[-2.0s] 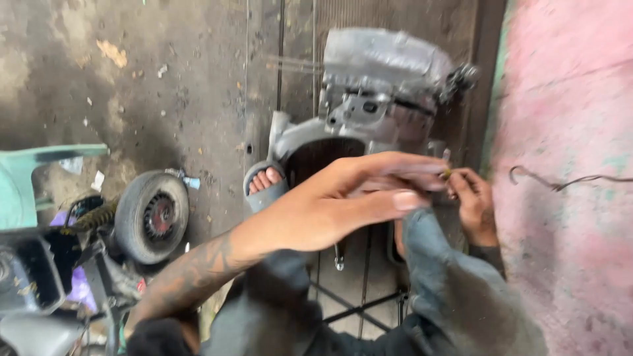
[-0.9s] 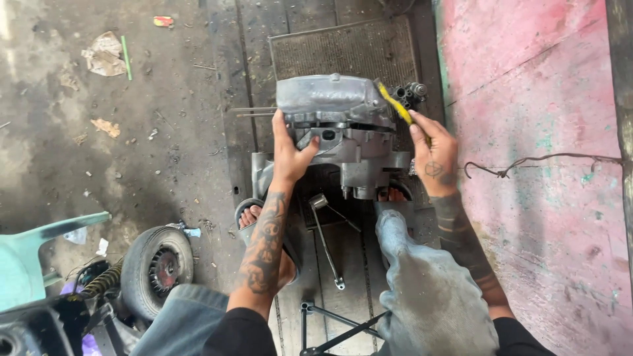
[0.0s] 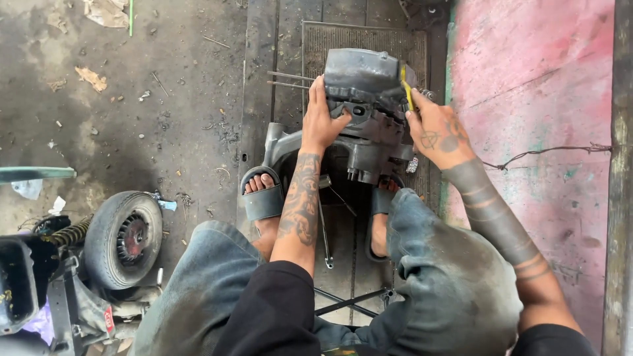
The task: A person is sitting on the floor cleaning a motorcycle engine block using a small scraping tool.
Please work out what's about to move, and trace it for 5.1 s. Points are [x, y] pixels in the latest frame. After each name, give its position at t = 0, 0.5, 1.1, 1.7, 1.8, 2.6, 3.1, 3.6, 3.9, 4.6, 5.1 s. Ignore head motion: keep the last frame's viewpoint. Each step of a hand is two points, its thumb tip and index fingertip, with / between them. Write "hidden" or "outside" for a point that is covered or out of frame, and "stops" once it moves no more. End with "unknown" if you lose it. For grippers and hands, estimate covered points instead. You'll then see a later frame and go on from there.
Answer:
yellow-handled wire brush: [408, 95] [416, 111] [401, 101] [413, 89] [400, 91] [406, 91] [413, 94] [419, 104] [425, 107] [419, 105] [416, 108]
left hand: [347, 112]/[324, 73] [349, 111]/[326, 71] [337, 111]/[313, 80] [336, 107]/[312, 76] [337, 105]/[313, 74] stops
right hand: [407, 110]/[412, 84] [409, 109]/[406, 90] [402, 111]/[407, 84] [408, 107]/[411, 77] [406, 104]/[408, 76] [409, 110]/[406, 81] [415, 111]/[414, 83] [422, 121]/[424, 95] [424, 118]/[426, 94] [414, 122]/[424, 98] [412, 122]/[422, 102]

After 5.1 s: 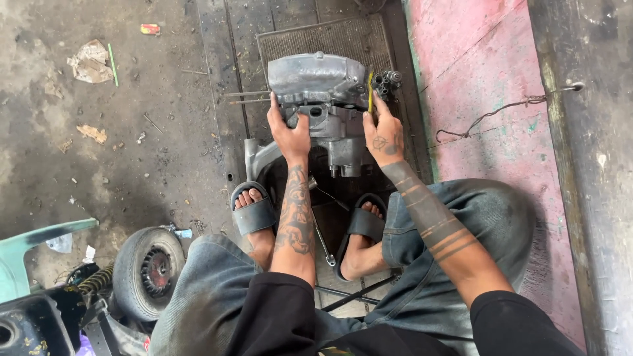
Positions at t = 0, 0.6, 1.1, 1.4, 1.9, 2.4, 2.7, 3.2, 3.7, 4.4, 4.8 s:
yellow-handled wire brush: [371, 101] [392, 93] stops
right hand: [369, 115]/[375, 93] [399, 95]/[400, 91] [392, 95]/[393, 91] stops

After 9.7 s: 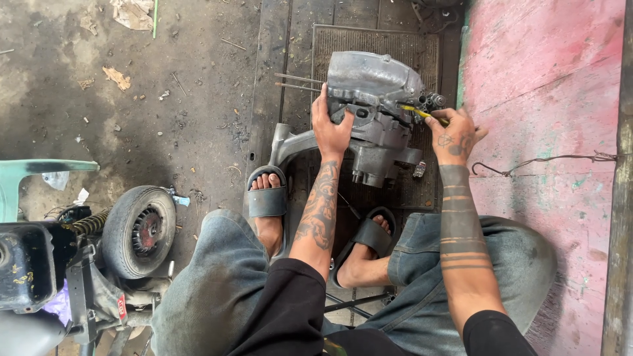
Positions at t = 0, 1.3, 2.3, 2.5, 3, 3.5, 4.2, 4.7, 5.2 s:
yellow-handled wire brush: [425, 116] [424, 113] [424, 114] [425, 113] [424, 114] [423, 114] [417, 123] [400, 154] [401, 166]
right hand: [426, 118]/[432, 115] [424, 118]/[432, 114] [425, 116]/[432, 114] [424, 117]/[432, 113] [425, 117]/[431, 114] [426, 117]/[432, 114] [423, 126]/[425, 128] [393, 146]/[396, 148] [391, 160]/[398, 161]

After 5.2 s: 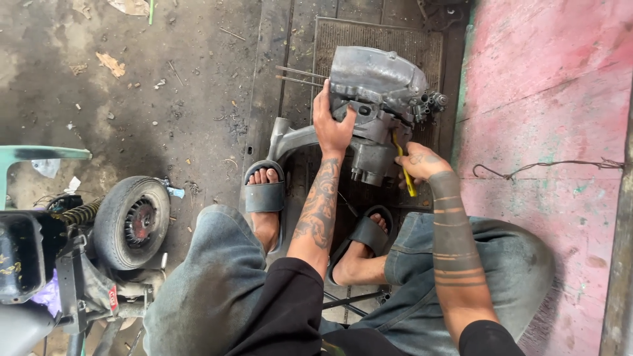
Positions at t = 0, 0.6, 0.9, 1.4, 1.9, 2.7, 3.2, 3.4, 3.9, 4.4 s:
yellow-handled wire brush: [404, 164] [404, 155] [405, 159] [402, 163] [401, 178] [406, 157] [403, 154] [400, 157] [405, 166] [404, 167]
left hand: [351, 106]/[327, 76] [354, 108]/[330, 78] [352, 106]/[328, 77] [351, 107]/[328, 78] [352, 107]/[329, 77] [353, 107]/[333, 78] [353, 106]/[333, 78] stops
right hand: [393, 158]/[401, 159] [404, 155]/[407, 159] [401, 164]/[408, 170] [402, 162]/[408, 164] [400, 171]/[401, 181] [408, 159]/[408, 165] [399, 145]/[391, 152] [399, 147]/[390, 156] [397, 162]/[403, 169] [397, 160]/[405, 162]

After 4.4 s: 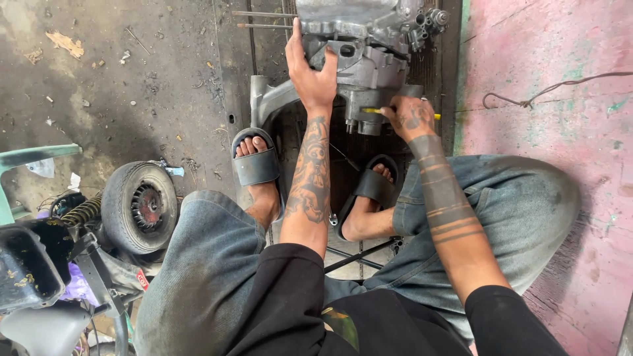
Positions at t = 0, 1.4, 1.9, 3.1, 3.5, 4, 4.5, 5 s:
yellow-handled wire brush: [396, 114] [401, 101] [398, 106] [392, 117] [386, 116] [402, 114] [386, 148] [387, 148]
right hand: [387, 107]/[396, 108] [378, 95]/[396, 99] [383, 95]/[400, 101] [373, 112]/[388, 115] [368, 115]/[383, 118] [397, 114]/[406, 124] [391, 132]/[387, 134] [394, 129]/[387, 131]

